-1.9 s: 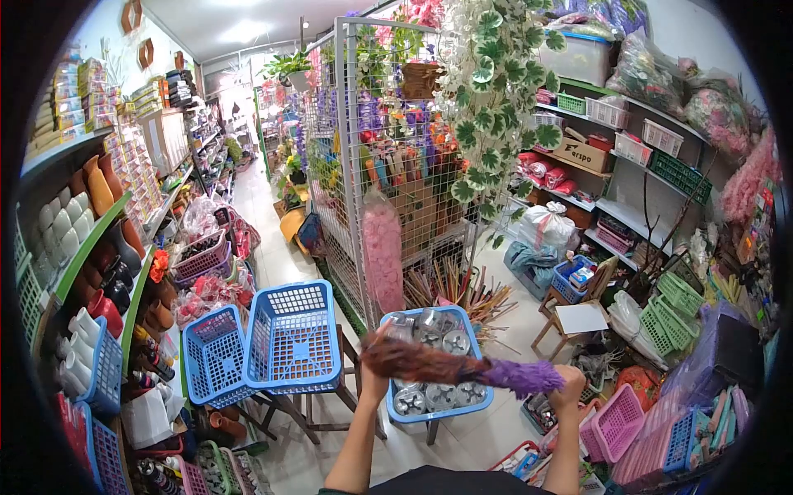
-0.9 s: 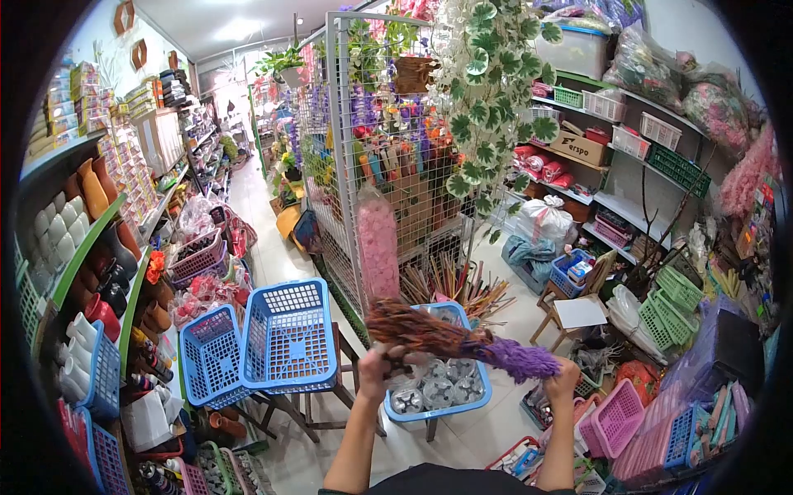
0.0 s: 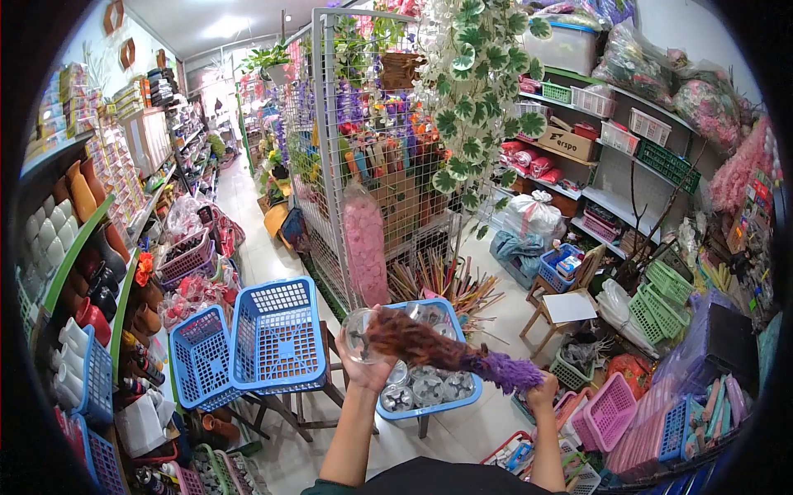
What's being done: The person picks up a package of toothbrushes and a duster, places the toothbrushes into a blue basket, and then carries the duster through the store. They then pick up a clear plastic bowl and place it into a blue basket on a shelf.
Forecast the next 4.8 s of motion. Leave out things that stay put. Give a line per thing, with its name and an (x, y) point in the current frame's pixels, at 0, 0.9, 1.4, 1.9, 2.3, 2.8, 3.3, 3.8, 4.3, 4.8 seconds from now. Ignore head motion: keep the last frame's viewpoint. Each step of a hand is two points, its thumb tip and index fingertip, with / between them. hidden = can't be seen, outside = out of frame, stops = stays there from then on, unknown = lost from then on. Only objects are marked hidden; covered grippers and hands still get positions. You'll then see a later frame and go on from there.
brown and purple feather duster: (458, 355) (447, 368) (472, 348) (456, 361) (456, 348) (458, 341) (478, 324) (471, 355) (462, 354) (480, 348)
clear round plastic container: (365, 335) (398, 329) (386, 335) (385, 339) (398, 344) (398, 345) (404, 353) (396, 348) (402, 349) (407, 352)
left hand: (340, 326)/(378, 308) (373, 331)/(407, 320) (360, 328)/(402, 311) (360, 331)/(395, 323) (384, 333)/(393, 322) (411, 357)/(396, 326) (424, 378)/(377, 322) (421, 373)/(370, 316) (420, 370)/(372, 319) (428, 373)/(380, 319)
right hand: (524, 376)/(526, 374) (512, 377)/(515, 378) (527, 374)/(530, 375) (528, 371)/(531, 368) (528, 365)/(531, 364) (531, 363)/(536, 365) (543, 369)/(546, 370) (552, 365)/(556, 364) (542, 371)/(548, 370) (552, 366)/(557, 367)

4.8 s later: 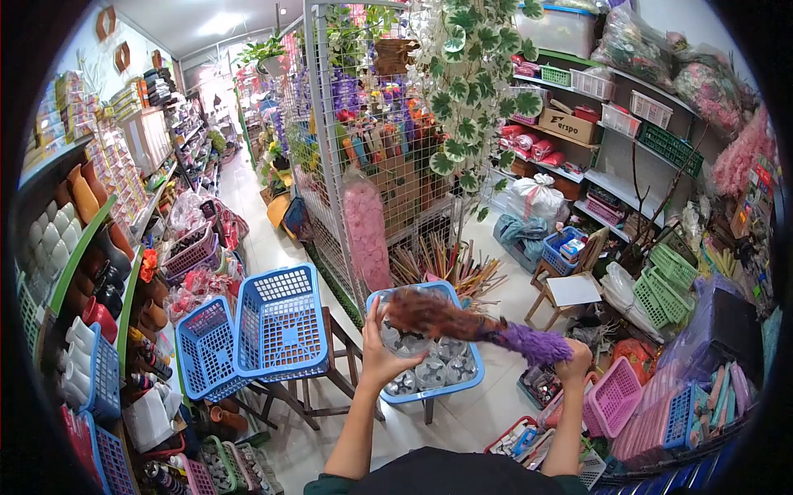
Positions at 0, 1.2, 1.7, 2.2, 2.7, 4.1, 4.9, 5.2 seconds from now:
brown and purple feather duster: (481, 329) (443, 318) stops
clear round plastic container: (404, 332) (423, 347) (419, 348) (410, 348) (329, 366) hidden hidden hidden
left hand: (426, 353)/(377, 299) (437, 365)/(403, 324) (433, 366)/(398, 324) (428, 368)/(385, 322) (355, 384)/(293, 343) unknown
right hand: (553, 347)/(559, 349) (444, 367)/(452, 360) (435, 374)/(446, 362) (428, 340)/(432, 324) (329, 390)/(334, 332) unknown

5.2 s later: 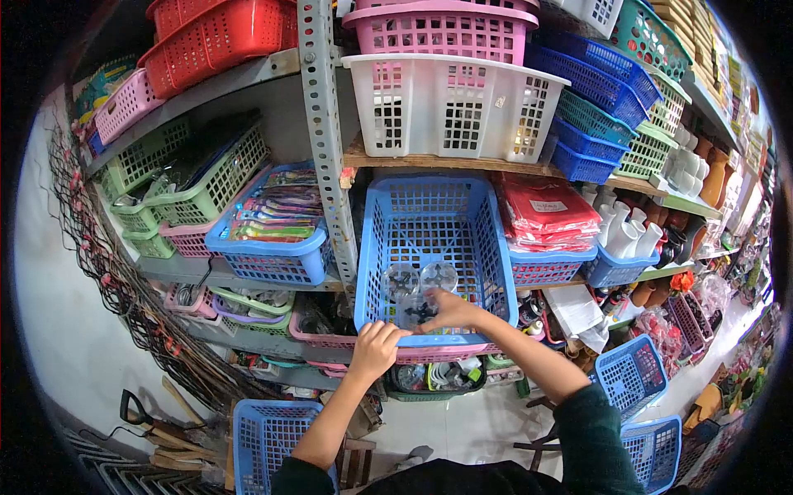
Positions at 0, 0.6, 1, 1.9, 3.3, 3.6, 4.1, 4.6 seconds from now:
clear round plastic container: (419, 309) (402, 311) (400, 314) hidden hidden hidden hidden hidden
large blue plastic basket: (432, 257) (434, 260) (434, 260) (432, 241) (451, 249) (451, 249) hidden hidden
left hand: (394, 341)/(407, 333) (395, 341)/(408, 331) (393, 344)/(408, 334) (399, 302)/(408, 289) (564, 377)/(574, 360) (606, 439)/(621, 428) outside outside
right hand: (420, 333)/(427, 292) (414, 331)/(406, 298) (414, 331)/(401, 308) (437, 301)/(446, 285) (568, 377)/(583, 362) (606, 445)/(622, 435) outside unknown

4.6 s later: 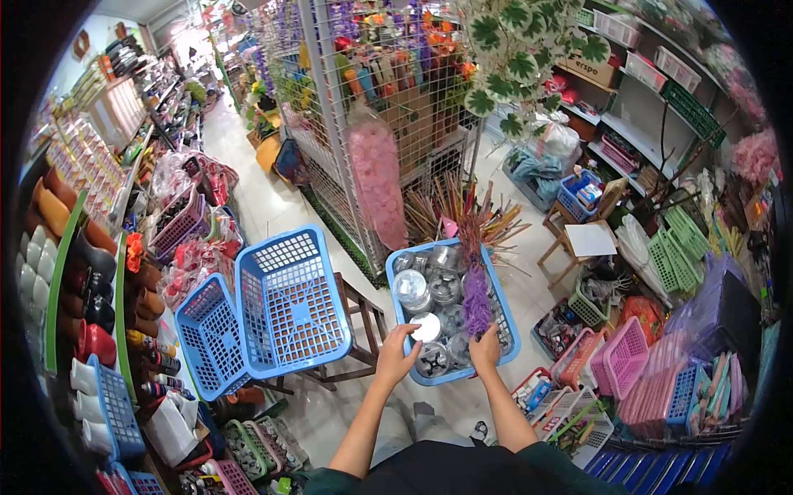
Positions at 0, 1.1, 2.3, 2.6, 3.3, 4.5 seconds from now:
brown and purple feather duster: (476, 285) (482, 292) (484, 293) (478, 300) (478, 299) (479, 292)
clear round plastic container: (425, 329) (427, 325) (368, 304) (372, 306) (365, 302) (387, 307)
left hand: (420, 344)/(417, 328) (435, 341)/(418, 314) (336, 312)/(359, 280) (332, 312)/(366, 279) (324, 310)/(370, 276) (341, 308)/(381, 279)
right hand: (472, 337)/(491, 324) (490, 339)/(503, 328) (569, 330)/(576, 332) (571, 332)/(581, 334) (577, 323)/(584, 324) (574, 333)/(581, 334)

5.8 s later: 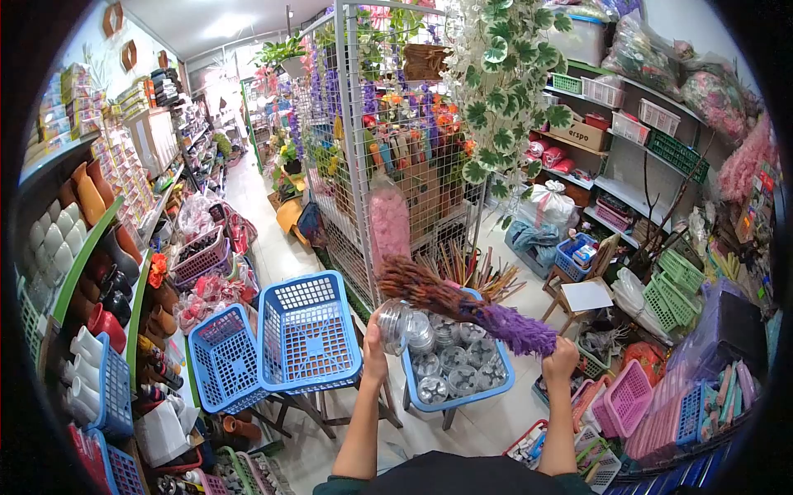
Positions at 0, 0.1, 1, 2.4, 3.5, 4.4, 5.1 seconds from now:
brown and purple feather duster: (471, 309) (463, 316) (462, 312) (439, 346) (433, 340) (462, 337) (485, 347)
clear round plastic container: (396, 327) (396, 329) (405, 335) (382, 310) (398, 317) (403, 329) (404, 328)
left hand: (372, 326)/(385, 307) (371, 326)/(382, 309) (367, 323)/(395, 316) (361, 317)/(385, 298) (371, 325)/(394, 314) (428, 346)/(382, 301) (426, 346)/(375, 298)
right hand: (544, 342)/(548, 345) (540, 344)/(543, 345) (538, 337)/(540, 337) (512, 354)/(516, 356) (517, 345)/(526, 348) (547, 346)/(552, 346) (560, 354)/(568, 352)

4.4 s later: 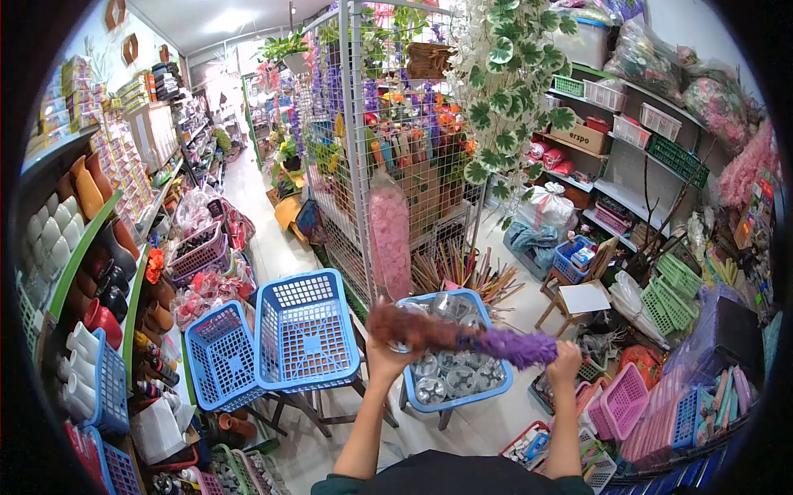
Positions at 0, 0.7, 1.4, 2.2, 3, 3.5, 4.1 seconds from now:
brown and purple feather duster: (463, 339) (487, 348) (492, 329) (482, 329) (468, 308) stops
clear round plastic container: (404, 329) (404, 329) (409, 329) (435, 338) (437, 350) (440, 351) (420, 347)
left hand: (428, 347)/(383, 301) (427, 347)/(376, 297) (429, 348)/(384, 295) (447, 354)/(419, 313) (449, 368)/(421, 326) (453, 371)/(424, 326) (433, 370)/(392, 319)
right hand: (547, 348)/(551, 348) (559, 356)/(567, 354) (566, 352)/(575, 354) (542, 378)/(545, 379) (452, 371)/(454, 377) (460, 369)/(465, 368) (419, 368)/(430, 321)

